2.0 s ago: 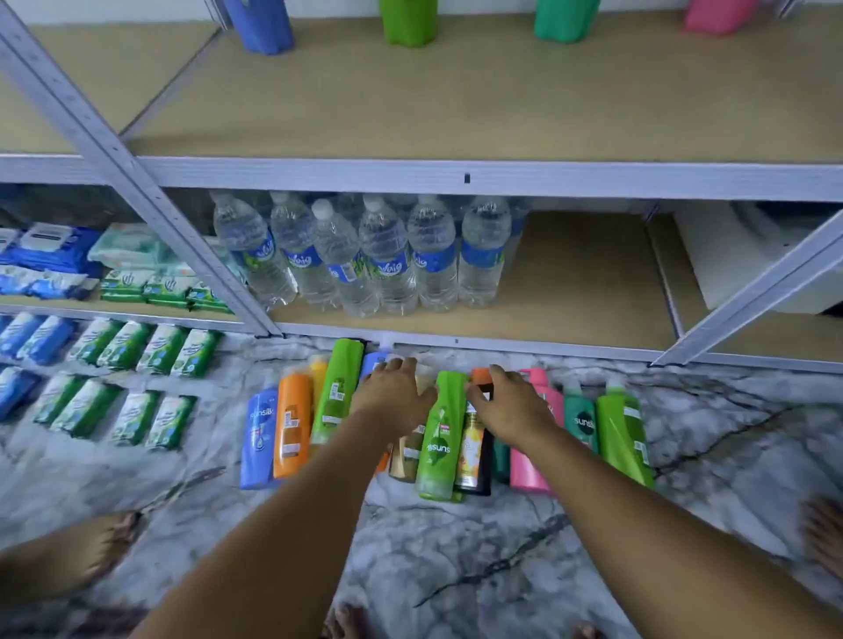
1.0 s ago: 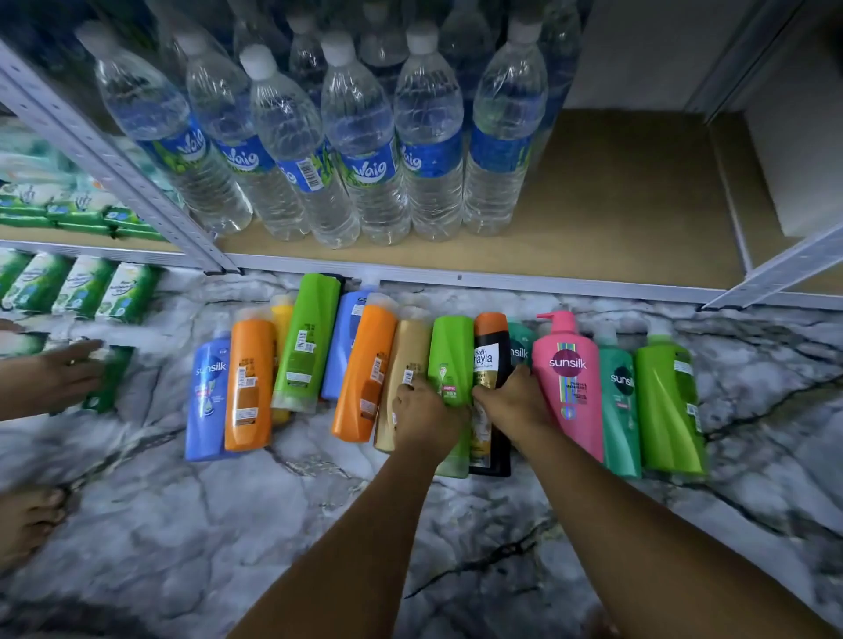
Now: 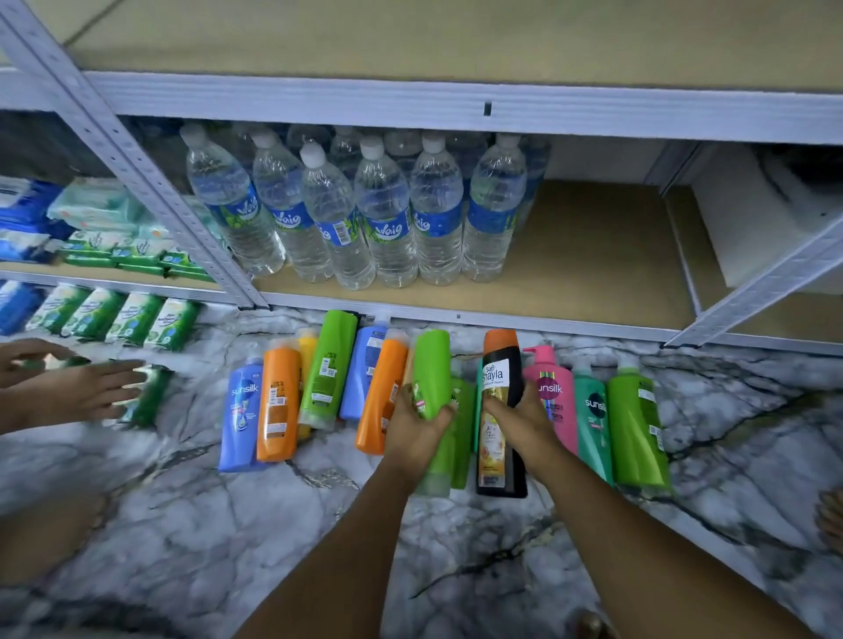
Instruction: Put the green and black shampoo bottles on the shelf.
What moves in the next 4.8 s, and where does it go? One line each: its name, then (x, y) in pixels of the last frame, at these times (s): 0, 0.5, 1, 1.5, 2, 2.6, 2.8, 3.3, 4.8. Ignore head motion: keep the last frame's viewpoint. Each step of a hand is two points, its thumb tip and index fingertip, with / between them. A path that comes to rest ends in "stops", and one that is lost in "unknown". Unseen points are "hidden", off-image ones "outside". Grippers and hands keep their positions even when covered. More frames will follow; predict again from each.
green shampoo bottle: (433, 411) (390, 306) hidden hidden hidden hidden hidden hidden hidden
black shampoo bottle with orange cap: (501, 414) (515, 335) (780, 31) hidden hidden hidden outside outside outside
left hand: (451, 410)/(429, 393) (430, 318)/(403, 300) unknown
right hand: (483, 402)/(500, 383) (487, 306)/(507, 282) unknown

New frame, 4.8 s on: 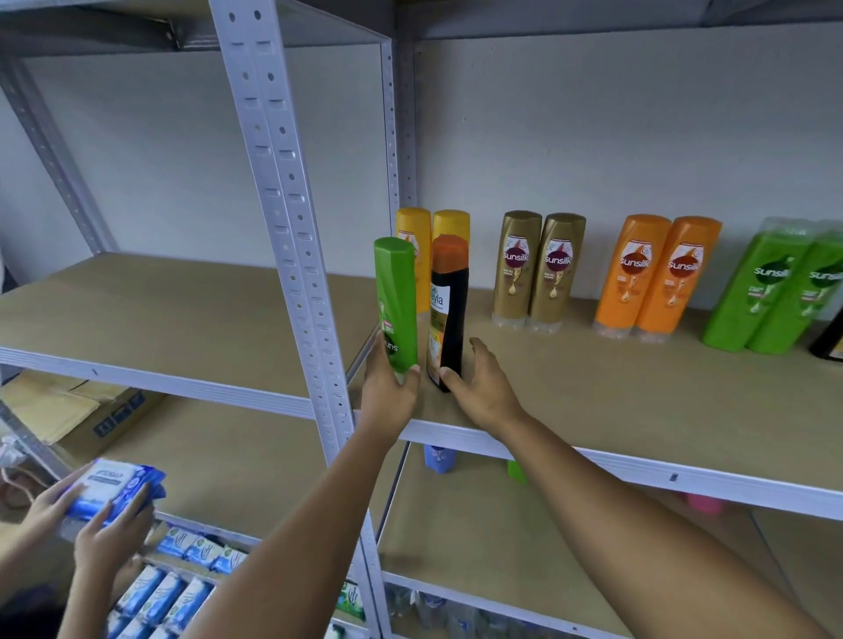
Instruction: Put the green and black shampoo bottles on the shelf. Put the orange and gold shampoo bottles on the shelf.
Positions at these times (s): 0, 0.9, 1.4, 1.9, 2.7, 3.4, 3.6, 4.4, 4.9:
left hand: (415, 367)/(393, 330) (598, 583)/(553, 522) outside outside outside outside outside outside outside
right hand: (441, 368)/(470, 339) (655, 594)/(658, 522) outside outside outside outside outside outside outside

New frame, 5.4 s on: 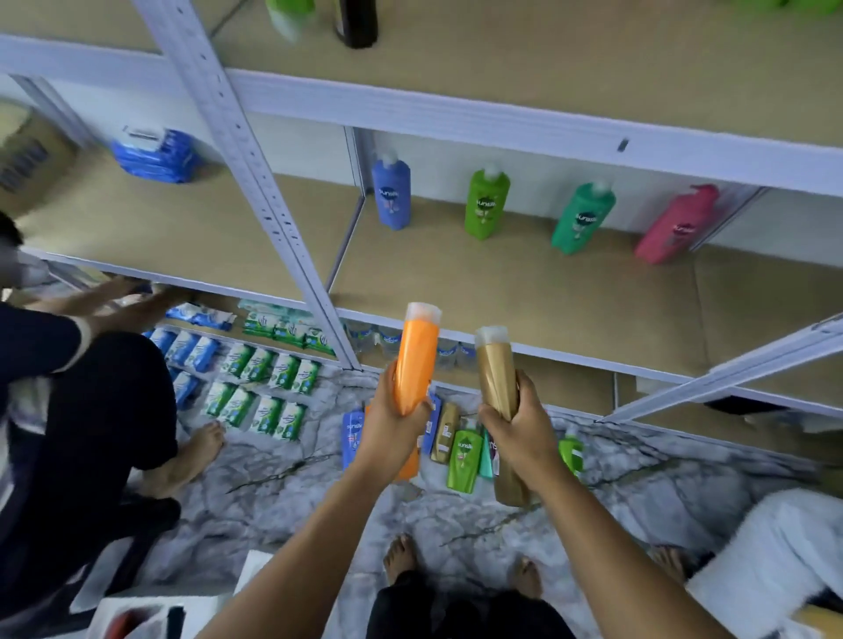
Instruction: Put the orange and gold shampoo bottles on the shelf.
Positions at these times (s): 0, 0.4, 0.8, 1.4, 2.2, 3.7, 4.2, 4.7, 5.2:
orange shampoo bottle: (414, 386) (456, 290) (591, 48) outside outside outside outside outside outside
gold shampoo bottle: (502, 415) (571, 337) (709, 105) outside outside outside outside outside outside
left hand: (426, 398)/(400, 355) (461, 319)/(434, 264) (531, 129)/(481, 64) outside outside outside (437, 49)/outside (509, 49)/outside outside
right hand: (482, 403)/(502, 369) (533, 325)/(561, 281) (604, 124)/(638, 66) outside outside outside (565, 9)/outside outside outside

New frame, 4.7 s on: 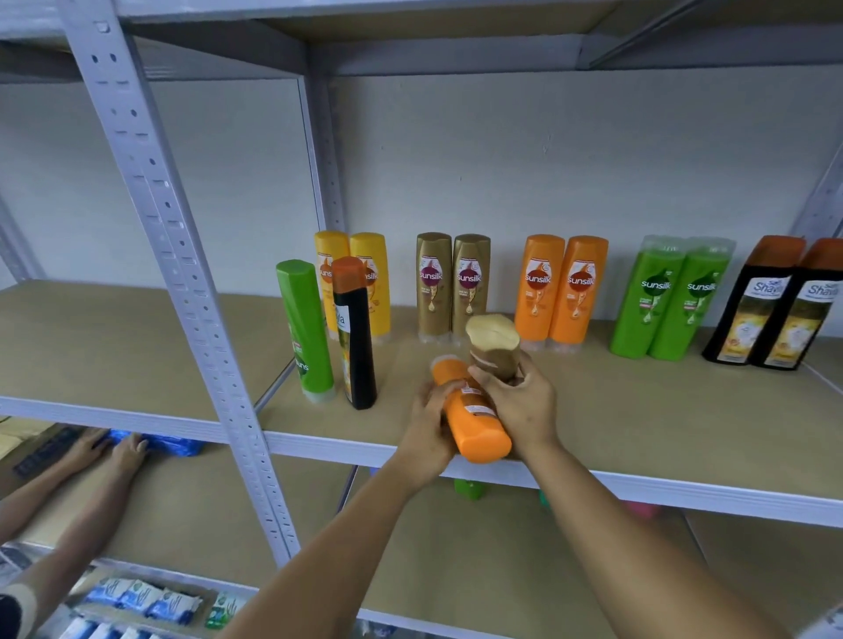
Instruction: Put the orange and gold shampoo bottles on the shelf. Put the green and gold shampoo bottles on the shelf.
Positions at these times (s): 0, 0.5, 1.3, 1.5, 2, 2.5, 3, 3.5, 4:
orange shampoo bottle: (469, 408) (438, 349) (414, 339) (413, 339) (412, 336) (412, 336) (412, 339) stops
gold shampoo bottle: (494, 348) (522, 335) (476, 342) (472, 341) stops
left hand: (467, 426)/(465, 380) (455, 361)/(433, 342) (433, 340)/(398, 310) (429, 353)/(400, 320) (430, 364)/(401, 330) (427, 373)/(401, 342) (423, 394)/(402, 360) (461, 505)/(436, 461) outside/(420, 603)
right hand: (472, 368)/(488, 346) (498, 336)/(518, 330) (447, 334)/(475, 315) (445, 349)/(472, 324) (440, 353)/(469, 330) (441, 371)/(465, 350) (451, 395)/(472, 376) (516, 505)/(532, 462) outside/(512, 611)

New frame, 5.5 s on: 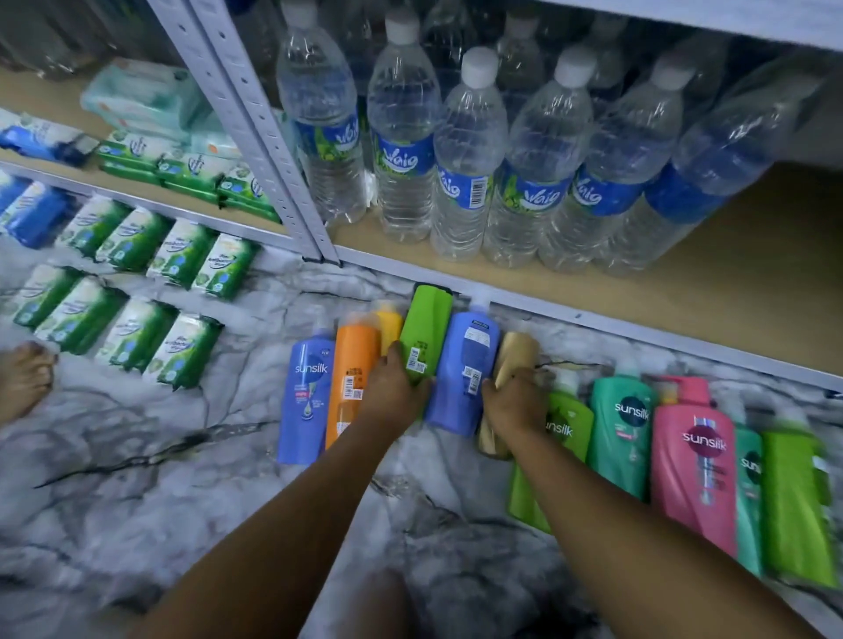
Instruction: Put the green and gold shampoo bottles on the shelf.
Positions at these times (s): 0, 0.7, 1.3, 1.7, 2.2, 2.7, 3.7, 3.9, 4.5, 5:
green shampoo bottle: (420, 345) (415, 345) (421, 353) (429, 364) (455, 314) hidden hidden hidden hidden hidden
gold shampoo bottle: (508, 393) (498, 396) (496, 398) (518, 406) (601, 385) hidden hidden hidden hidden hidden
left hand: (430, 381)/(399, 350) (440, 372)/(388, 339) (442, 381)/(405, 353) (447, 385)/(415, 349) (489, 359)/(427, 293) unknown
right hand: (484, 378)/(516, 380) (467, 376)/(501, 377) (483, 386)/(499, 372) (503, 379)/(510, 369) (562, 342)/(590, 300) unknown

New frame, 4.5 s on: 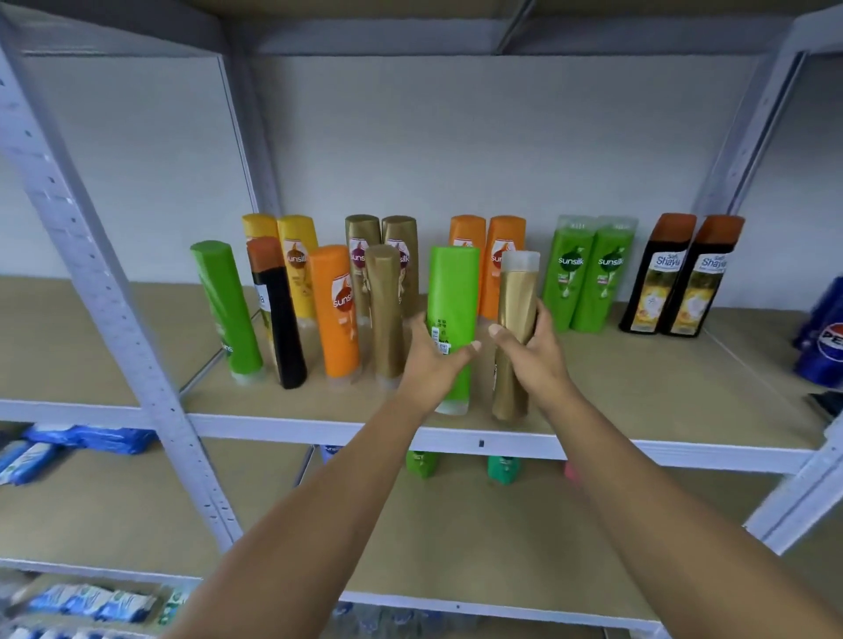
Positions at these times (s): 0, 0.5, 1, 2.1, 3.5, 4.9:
green shampoo bottle: (452, 329) (450, 316) (448, 314) (451, 316) (453, 317) (458, 308)
gold shampoo bottle: (515, 336) (507, 320) (518, 316) (510, 349) (521, 321) (509, 312)
left hand: (476, 346)/(442, 314) (478, 336)/(432, 302) (475, 345)/(433, 312) (463, 352)/(441, 329) (460, 354)/(446, 336) (470, 346)/(449, 323)
right hand: (491, 326)/(521, 295) (484, 325)/(514, 285) (493, 344)/(521, 309) (515, 330)/(506, 311) (506, 317)/(517, 312) (487, 324)/(505, 309)

